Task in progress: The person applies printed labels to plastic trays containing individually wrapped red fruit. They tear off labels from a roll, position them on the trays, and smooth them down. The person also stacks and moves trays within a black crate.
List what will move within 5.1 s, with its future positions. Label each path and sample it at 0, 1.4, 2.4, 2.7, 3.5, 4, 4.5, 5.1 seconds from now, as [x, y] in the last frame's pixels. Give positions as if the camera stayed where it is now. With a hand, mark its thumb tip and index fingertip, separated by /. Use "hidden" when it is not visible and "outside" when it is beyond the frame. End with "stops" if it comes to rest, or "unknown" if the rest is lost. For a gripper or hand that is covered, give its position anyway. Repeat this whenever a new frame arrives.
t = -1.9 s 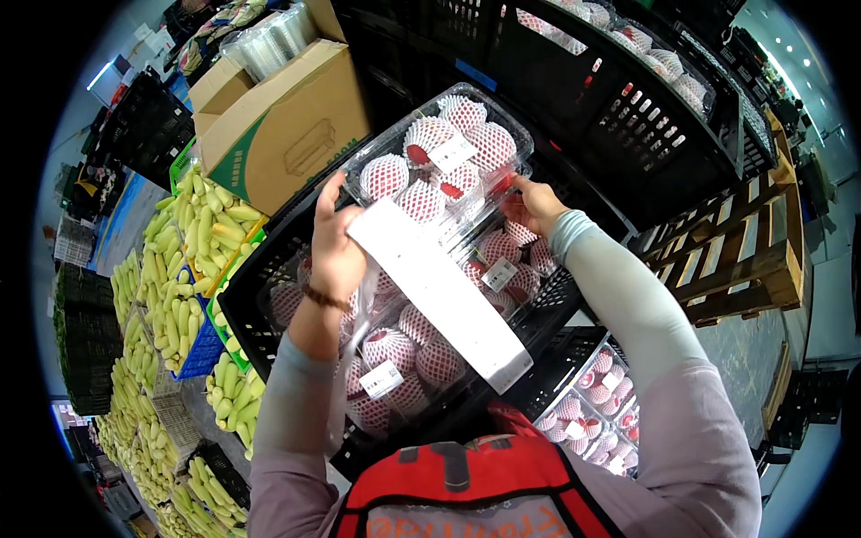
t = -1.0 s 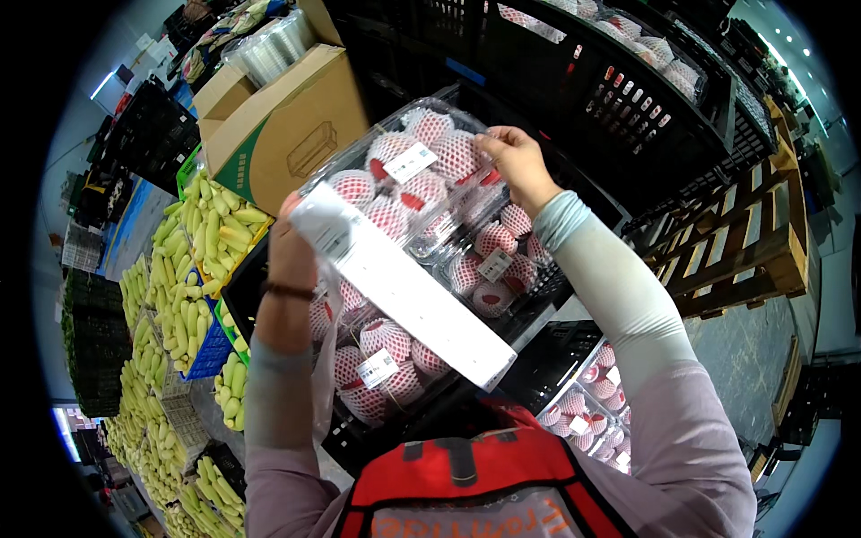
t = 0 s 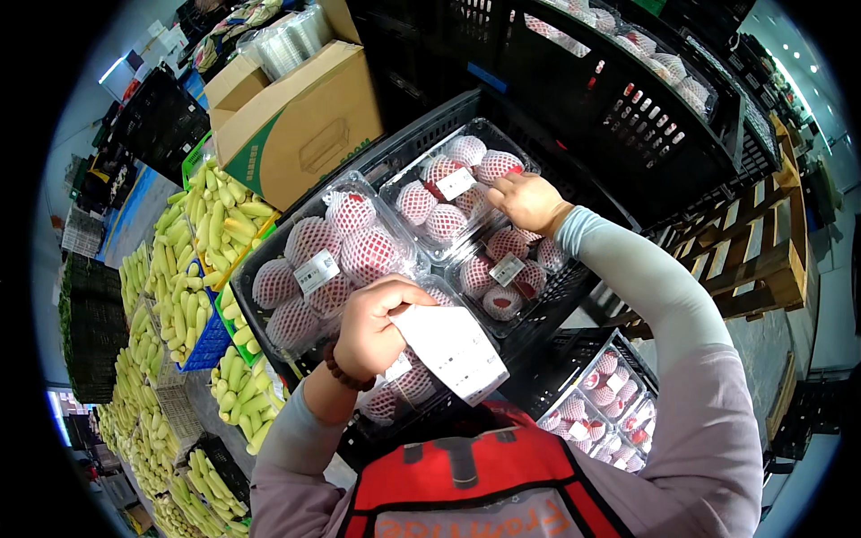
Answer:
long white strip of printed labels: [451, 350] [480, 366] [487, 325] [473, 319] [530, 246] [527, 254] [531, 282] [340, 401]
clear plastic tray of netted red fruit: [457, 186] [451, 188] [519, 247] [512, 265] stops
small white printed label: hidden hidden hidden hidden hidden [475, 164] [455, 204] [461, 196]
left hand: [429, 321]/[429, 307] [451, 348]/[457, 342] [449, 293]/[452, 287] [424, 271]/[426, 260] [482, 223]/[471, 221] [483, 206]/[484, 199] [477, 227]/[473, 225] [269, 378]/[262, 370]
right hand: [502, 206]/[495, 197] [508, 161]/[533, 168] [461, 247]/[473, 224] [466, 250]/[454, 235] [485, 164]/[487, 169] [480, 160]/[482, 160] [464, 196]/[465, 190] [382, 205]/[388, 210]

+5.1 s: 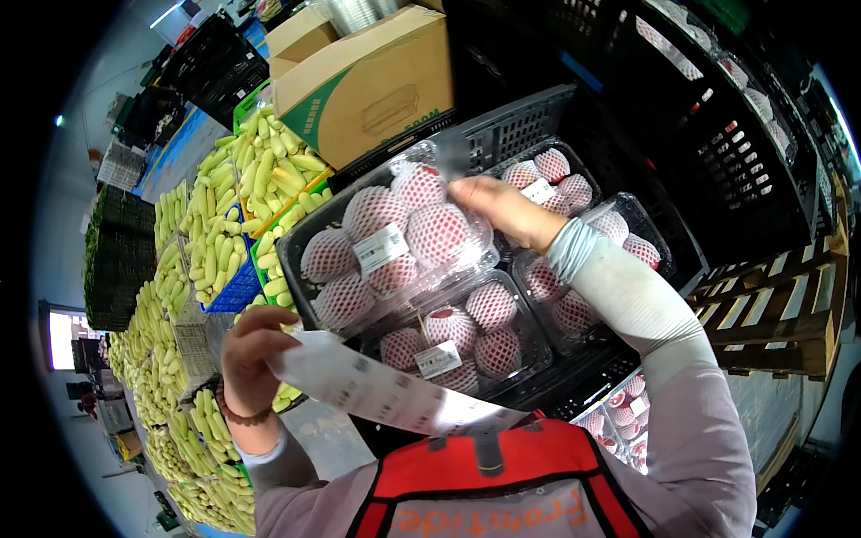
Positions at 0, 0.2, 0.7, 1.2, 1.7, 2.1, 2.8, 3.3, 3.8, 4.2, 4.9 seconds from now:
long white strip of printed labels: [383, 393] [384, 391] [420, 369] [533, 357] [342, 406] [400, 375] [445, 396] [400, 363] [355, 338] [387, 349] [337, 386]
clear plastic tray of netted red fruit: [386, 245] [387, 243] [396, 231] [526, 193] [546, 184] stops
clear plastic tray of netted red fruit: hidden hidden hidden [400, 255] [400, 255] [410, 256] [396, 267] [401, 257] [373, 177] [402, 243] [395, 249]
left hand: [308, 357]/[302, 348] [310, 350]/[310, 343] [364, 324]/[364, 313] [521, 297]/[512, 295] [269, 380]/[264, 378] [344, 342]/[351, 321] [400, 382]/[412, 373] [337, 320]/[342, 309] [263, 264]/[269, 245] [307, 289]/[313, 274] [267, 334]/[268, 321]
right hand: [458, 187]/[460, 191] [473, 192]/[472, 200] [492, 171]/[497, 176] [553, 166]/[560, 141] [469, 225]/[470, 206] [420, 197]/[447, 176] [439, 234]/[440, 183] [459, 239]/[451, 205] [425, 123]/[419, 71] [430, 176]/[433, 150] [510, 211]/[505, 175]

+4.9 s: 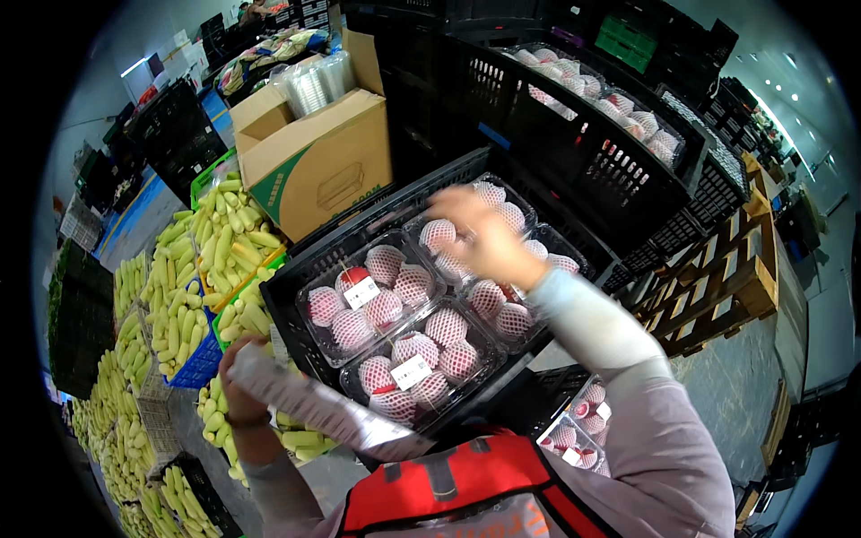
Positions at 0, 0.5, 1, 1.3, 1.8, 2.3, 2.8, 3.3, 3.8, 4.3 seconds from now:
long white strip of printed labels: [323, 406] [342, 420] [362, 417] [355, 420] [349, 420] [371, 407] [356, 496] [357, 486] [400, 482] [360, 480]
black crate filled with fruit trays: [585, 128] [585, 128] [585, 131] [591, 126] [589, 134] [588, 174] [515, 264] [466, 286] [445, 283] [399, 261]
left hand: [258, 359]/[260, 348] [297, 391]/[296, 387] [311, 383]/[312, 383] [310, 391]/[309, 387] [311, 388]/[311, 385] [312, 379]/[318, 371] [345, 490]/[333, 486] [325, 477]/[326, 471] [393, 472]/[389, 473] [358, 461]/[357, 456]
right hand: [448, 238]/[442, 212] [670, 210]/[685, 180] [675, 182]/[685, 190] [680, 171]/[692, 183] [679, 181]/[687, 191] [591, 252]/[635, 257] [310, 350]/[313, 326] [553, 484]/[560, 446] [471, 501]/[472, 463] [391, 496]/[398, 441]

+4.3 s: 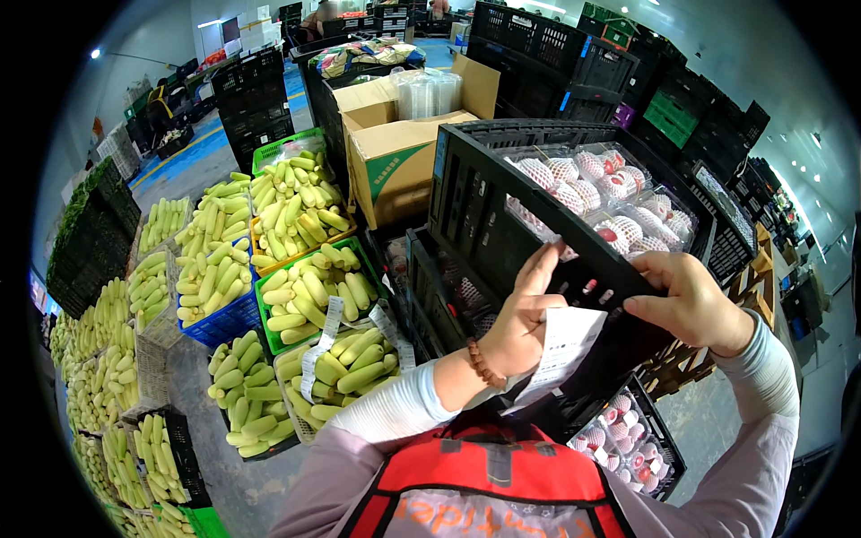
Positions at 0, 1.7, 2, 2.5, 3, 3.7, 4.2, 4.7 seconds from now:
long white strip of printed labels: [562, 350] [479, 442] [466, 397] [529, 425] [548, 255] [597, 180] [498, 260] [484, 275]
black crate filled with fruit trays: [579, 222] [562, 255] [576, 244] stops
small white printed label: hidden hidden hidden hidden [606, 206] [646, 119] [555, 180] [552, 158]
left hand: [575, 324]/[565, 327] [474, 446]/[485, 437] [469, 368]/[468, 356] [553, 369]/[545, 344] [573, 213]/[562, 190] [586, 137]/[573, 135] [522, 222]/[526, 221] [513, 224]/[515, 226]
right hand: [629, 314]/[626, 285] [568, 375]/[597, 363] [554, 405]/[578, 352] [563, 388]/[573, 360] [631, 199]/[625, 183] [637, 112]/[618, 103] [541, 174]/[543, 175] [543, 152]/[543, 156]

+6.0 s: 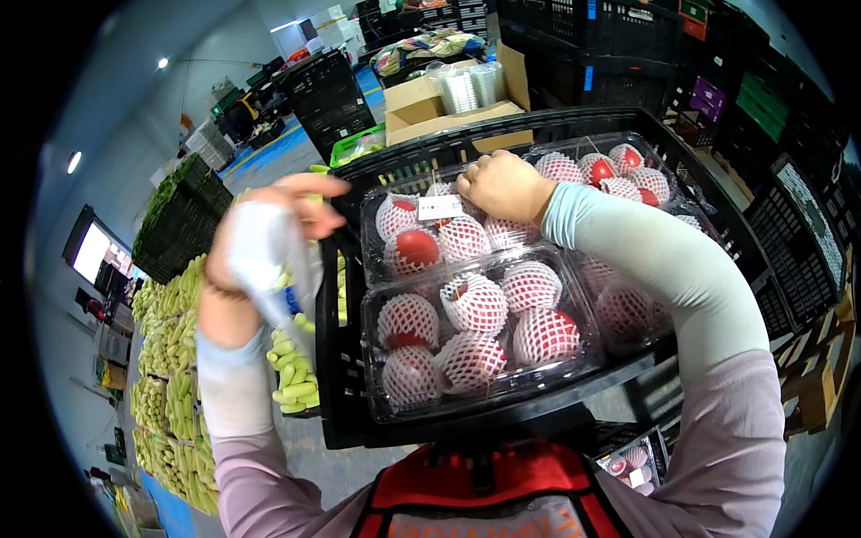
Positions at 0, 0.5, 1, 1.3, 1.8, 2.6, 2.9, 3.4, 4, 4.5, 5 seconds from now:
long white strip of printed labels: [273, 269] [230, 537] [298, 383] [355, 382] [389, 395] [439, 344] [438, 341] [438, 348] [471, 346] [461, 398] [452, 407]
small white printed label: hidden hidden hidden hidden [357, 317] [420, 274] [416, 267] [421, 272] [444, 238] [504, 291] [482, 308]
right hand: [479, 192]/[479, 186] [487, 190]/[484, 184] [353, 235]/[365, 212] [364, 325]/[372, 242] [405, 298]/[397, 267] [451, 267]/[449, 246] [458, 260]/[461, 242] [456, 259]/[459, 250] [501, 215]/[504, 207] [512, 271]/[509, 258] [492, 303]/[490, 283]

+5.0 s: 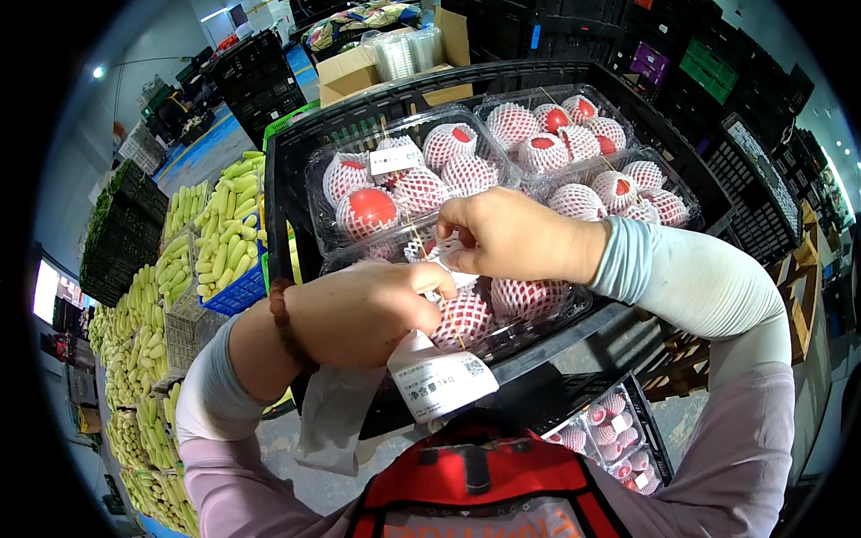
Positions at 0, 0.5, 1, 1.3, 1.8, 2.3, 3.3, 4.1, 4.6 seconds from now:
long white strip of printed labels: [441, 377] [452, 307] [467, 296] [531, 229] [606, 192] [609, 239] [587, 197] stops
small white printed label: hidden [413, 239] [439, 206] [517, 108] [576, 78] [568, 105] hidden hidden hidden
left hand: [406, 341]/[410, 336] [395, 221]/[396, 216] [441, 189]/[415, 184] [520, 92]/[505, 87] [556, 94]/[553, 89] [555, 146]/[547, 142] [548, 85]/[547, 75] [573, 92]/[569, 78] [554, 89]/[550, 82]
right hand: [463, 256]/[457, 235] [445, 222]/[420, 187] [452, 204]/[437, 178] [532, 122]/[521, 109] [604, 68]/[600, 72] [570, 90]/[569, 94] [578, 109]/[562, 81] [593, 80]/[576, 74] [586, 86]/[580, 81]

